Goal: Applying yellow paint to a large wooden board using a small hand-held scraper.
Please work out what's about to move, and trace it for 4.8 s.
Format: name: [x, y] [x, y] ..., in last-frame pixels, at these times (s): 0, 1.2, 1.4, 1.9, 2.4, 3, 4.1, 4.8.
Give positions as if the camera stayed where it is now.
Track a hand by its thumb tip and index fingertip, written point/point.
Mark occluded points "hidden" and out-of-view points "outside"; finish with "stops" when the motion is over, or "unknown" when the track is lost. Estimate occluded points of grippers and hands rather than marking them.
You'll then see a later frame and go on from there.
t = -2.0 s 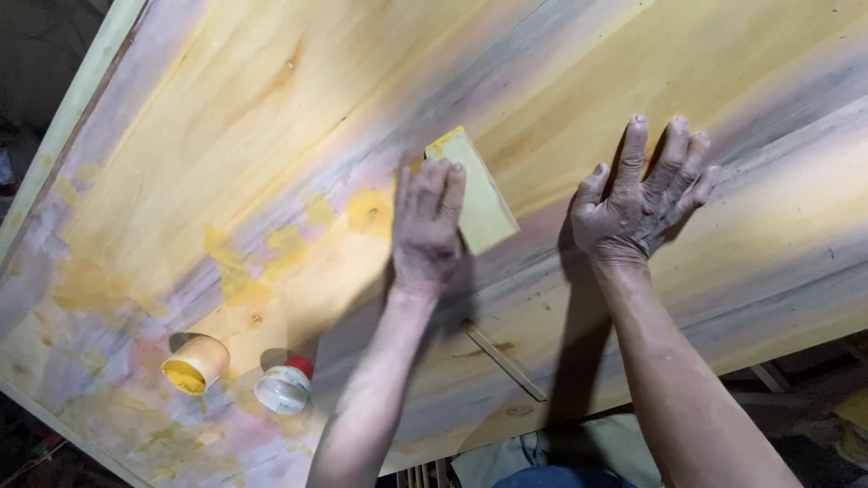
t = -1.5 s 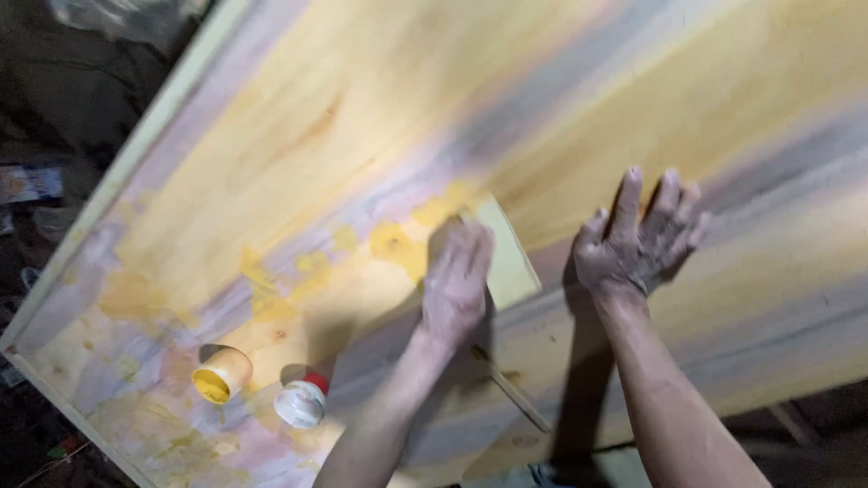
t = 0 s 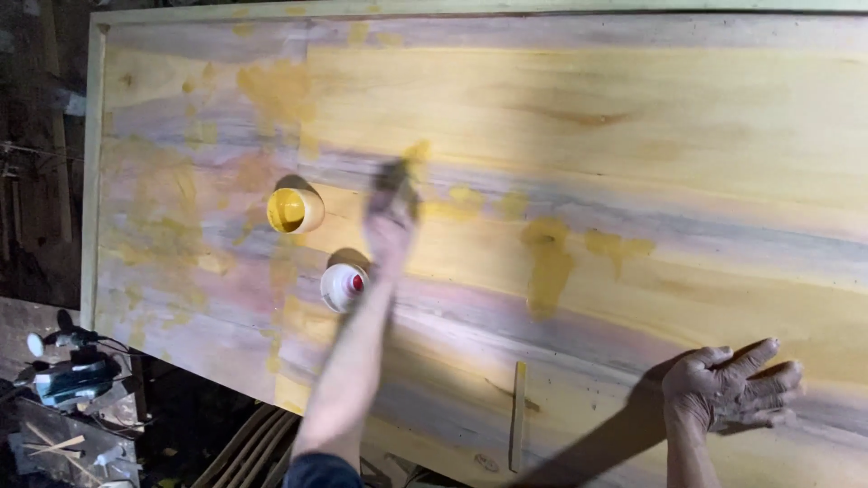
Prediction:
pale yellow flat scraper: [404, 187] [276, 424] [253, 428] [232, 419] [243, 354] [216, 334] [263, 224] [252, 205]
left hand: [384, 190]/[392, 181] [284, 430]/[286, 438] [260, 433]/[264, 437] [235, 420]/[240, 412] [246, 353]/[229, 348] [220, 342]/[207, 328] [257, 225]/[268, 225] [257, 214]/[255, 220]

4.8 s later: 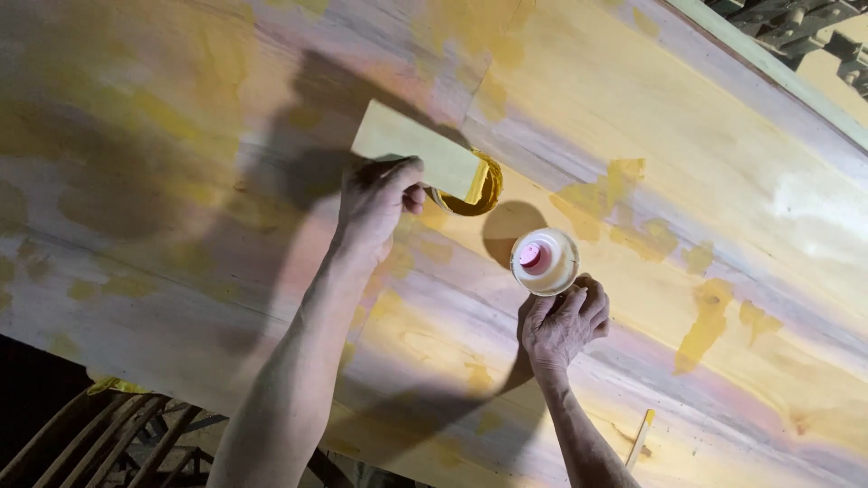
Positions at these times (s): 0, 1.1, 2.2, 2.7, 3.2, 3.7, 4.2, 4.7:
pale yellow flat scraper: [420, 152] [248, 344] [243, 318] [279, 354] [286, 402] [263, 385] [297, 395] [305, 407]
left hand: [422, 167]/[416, 175] [239, 360]/[240, 334] [229, 330]/[231, 303] [264, 365]/[274, 346] [271, 407]/[277, 381] [258, 391]/[259, 376] [287, 406]/[294, 380] [285, 416]/[300, 392]
right hand: [549, 294]/[565, 293] [552, 294]/[571, 301] [560, 296]/[579, 300] [555, 295]/[591, 285] [559, 295]/[586, 288] [564, 295]/[578, 303] [559, 294]/[586, 288] [545, 291]/[574, 289]

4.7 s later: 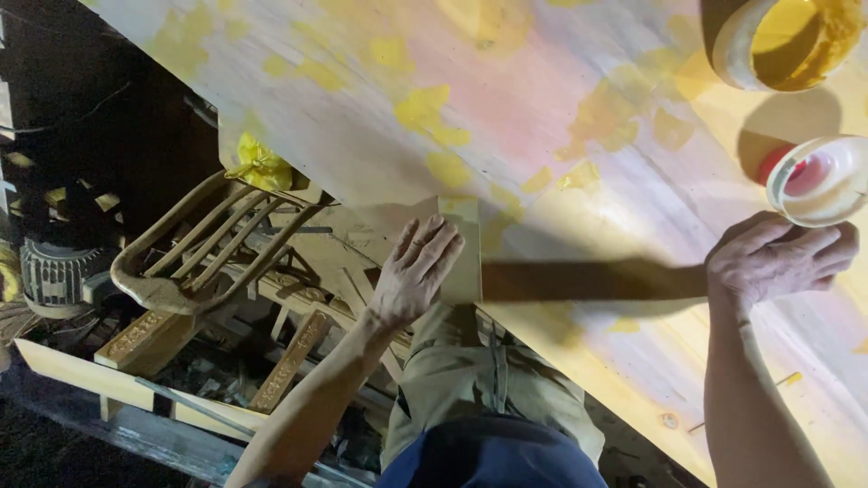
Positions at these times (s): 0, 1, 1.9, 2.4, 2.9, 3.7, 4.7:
pale yellow flat scraper: [460, 251] [681, 152] outside [514, 113] [575, 152] [577, 171] [484, 126]
left hand: [436, 252]/[462, 236] [647, 157]/[696, 132] outside [505, 122]/[509, 145] [548, 157]/[562, 147] [556, 173]/[574, 150] [486, 144]/[485, 106]
right hand: [785, 214]/[821, 223] [816, 207]/[846, 219] [821, 210]/[862, 214] [801, 209]/[831, 220] [788, 212]/[830, 220] [803, 210]/[830, 218] [782, 212]/[835, 217]

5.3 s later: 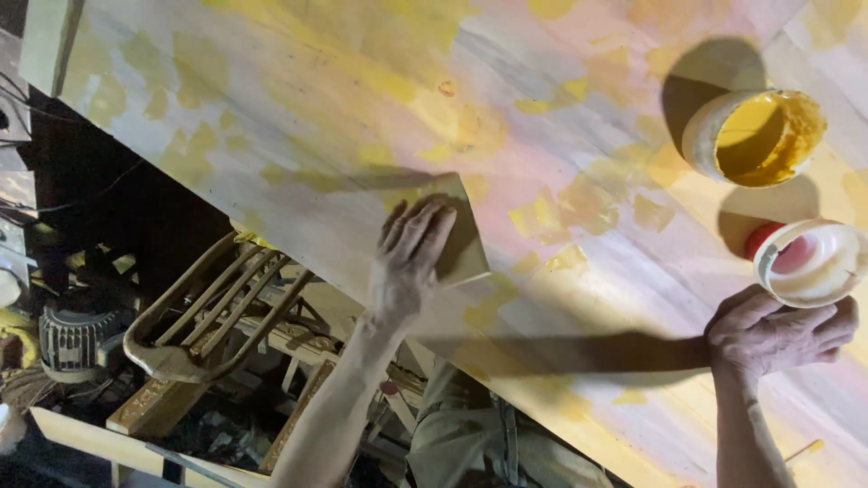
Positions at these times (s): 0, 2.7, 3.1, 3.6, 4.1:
pale yellow flat scraper: [456, 229] [301, 299] [394, 382] [396, 374] [399, 372]
left hand: [442, 230]/[449, 201] [300, 299]/[298, 283] [388, 394]/[393, 372] [391, 378]/[392, 366] [396, 371]/[397, 356]
right hand: [781, 287]/[831, 288] [795, 288]/[798, 260] [795, 288]/[784, 299] [824, 286]/[812, 311] [755, 329]/[757, 300]

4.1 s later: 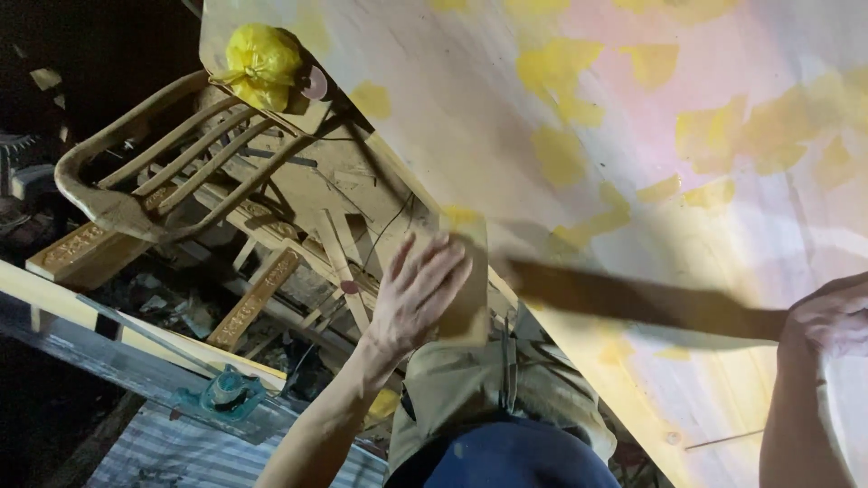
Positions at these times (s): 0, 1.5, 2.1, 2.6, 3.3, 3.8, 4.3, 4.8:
pale yellow flat scraper: [464, 277] [369, 171] [455, 230] [544, 295] [516, 267] [504, 265] [510, 271] [658, 257]
left hand: [455, 274]/[469, 258] [385, 180]/[369, 184] [463, 228]/[457, 198] [555, 319]/[553, 271] [504, 254]/[539, 257] [495, 241]/[536, 249] [507, 240]/[539, 243] [660, 275]/[695, 230]
right hand: [867, 309]/outside [848, 296]/[860, 273] [858, 289]/outside outside outside [839, 278]/[835, 280] outside outside

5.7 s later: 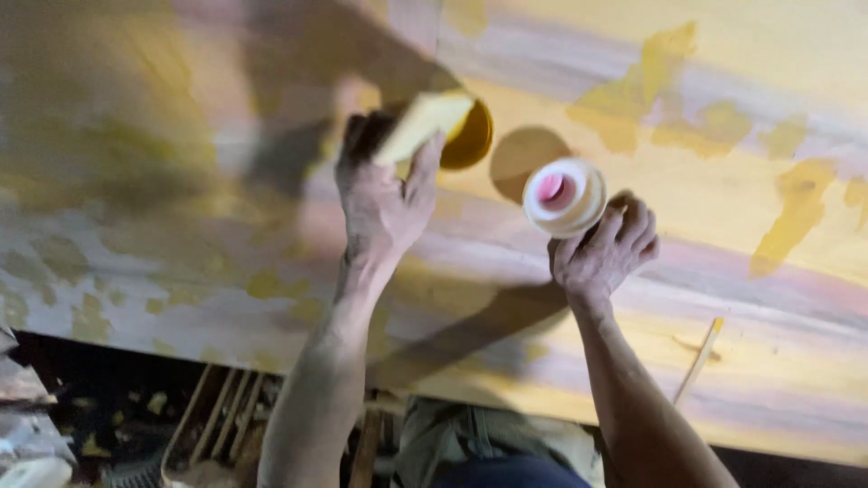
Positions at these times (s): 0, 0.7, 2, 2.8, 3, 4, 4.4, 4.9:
pale yellow flat scraper: [423, 127] [363, 335] [418, 371] [323, 359] [319, 364] [283, 365] [252, 358] [178, 342]
left hand: [436, 128]/[431, 142] [373, 335]/[366, 326] [413, 384]/[413, 347] [312, 347]/[321, 338] [314, 343]/[316, 340] [285, 341]/[278, 337] [255, 332]/[248, 326] [175, 328]/[180, 316]
right hand: [571, 224]/[607, 206] [572, 219]/[602, 219] [571, 230]/[600, 220] [573, 224]/[609, 203] [577, 224]/[618, 209] [586, 223]/[622, 209] [593, 218]/[614, 224] [576, 225]/[600, 227]

